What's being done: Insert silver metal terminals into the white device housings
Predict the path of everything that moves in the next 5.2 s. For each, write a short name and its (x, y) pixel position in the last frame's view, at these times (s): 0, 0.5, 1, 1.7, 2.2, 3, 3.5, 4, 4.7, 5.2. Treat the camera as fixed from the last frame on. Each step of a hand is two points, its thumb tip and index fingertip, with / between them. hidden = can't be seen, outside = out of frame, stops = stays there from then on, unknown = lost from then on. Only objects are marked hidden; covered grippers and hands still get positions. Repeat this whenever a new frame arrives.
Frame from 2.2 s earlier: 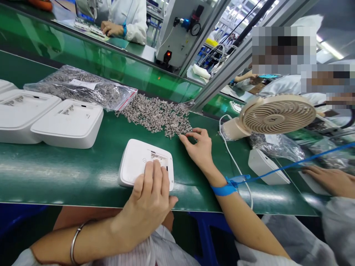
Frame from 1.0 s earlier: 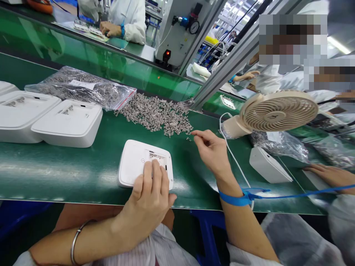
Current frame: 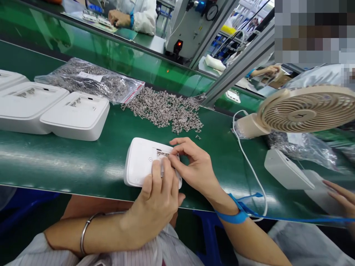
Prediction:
white device housing: (151, 163) (151, 163) (152, 163) (131, 150) (115, 130) (70, 115) stops
white device housing: (286, 170) (286, 170) (286, 170) (271, 165) (263, 163) (122, 148) (138, 161) stops
left hand: (179, 189)/(173, 164) (179, 189)/(174, 164) (174, 188)/(173, 164) (126, 171)/(139, 153) (135, 144)/(112, 134) (150, 183)/(133, 165) (163, 180)/(165, 158) (162, 182)/(161, 164) (164, 183)/(162, 164) (165, 185)/(162, 161)
right hand: (172, 154)/(171, 158) (177, 160)/(168, 158) (173, 154)/(174, 158) unknown

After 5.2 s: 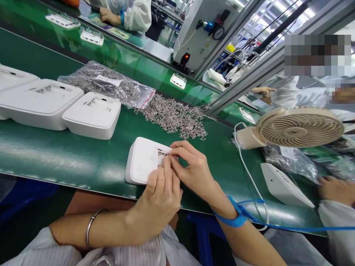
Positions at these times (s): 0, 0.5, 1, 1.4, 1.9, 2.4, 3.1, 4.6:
white device housing: (151, 163) (152, 162) (152, 163) (151, 163) (149, 163) (149, 163) (149, 162) (78, 108)
left hand: (176, 187)/(175, 164) (174, 186)/(174, 164) (178, 185)/(173, 163) (178, 186)/(174, 165) (176, 186)/(173, 164) (174, 185)/(172, 163) (172, 184)/(171, 162) (104, 111)/(86, 107)
right hand: (172, 154)/(169, 159) (176, 161)/(169, 158) (172, 152)/(168, 152) (170, 152)/(167, 157) (172, 151)/(171, 157) (177, 159)/(166, 157) (172, 159)/(165, 162) unknown

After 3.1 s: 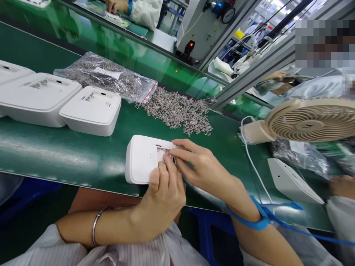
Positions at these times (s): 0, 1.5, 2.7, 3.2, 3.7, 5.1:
white device housing: (151, 160) (75, 103) (92, 96) stops
white device housing: (293, 183) hidden (172, 154) (171, 153) (171, 154) (172, 150)
left hand: (176, 181)/(175, 160) (104, 106)/(85, 102) (162, 176)/(160, 166) (155, 175)/(149, 161) (180, 200)/(172, 173) (176, 191)/(178, 168)

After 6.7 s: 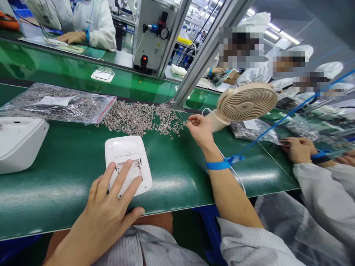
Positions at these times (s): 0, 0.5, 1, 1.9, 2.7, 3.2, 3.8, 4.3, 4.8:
white device housing: (128, 166) (121, 172) (120, 167) (122, 168) (122, 166) (122, 167) (120, 169) (52, 172) (45, 157)
left hand: (140, 202)/(140, 179) (139, 199)/(134, 175) (127, 192)/(126, 169) (153, 182)/(142, 164) (154, 184)/(142, 163) (154, 183)/(142, 164) (145, 189)/(141, 167) (106, 176)/(96, 164) (96, 161)/(80, 141)
right hand: (187, 122)/(187, 120) (165, 124)/(161, 128) (169, 126)/(166, 126) (143, 153)/(142, 157) (141, 155)/(140, 160) (146, 160)/(137, 161) (139, 156)/(143, 158) unknown

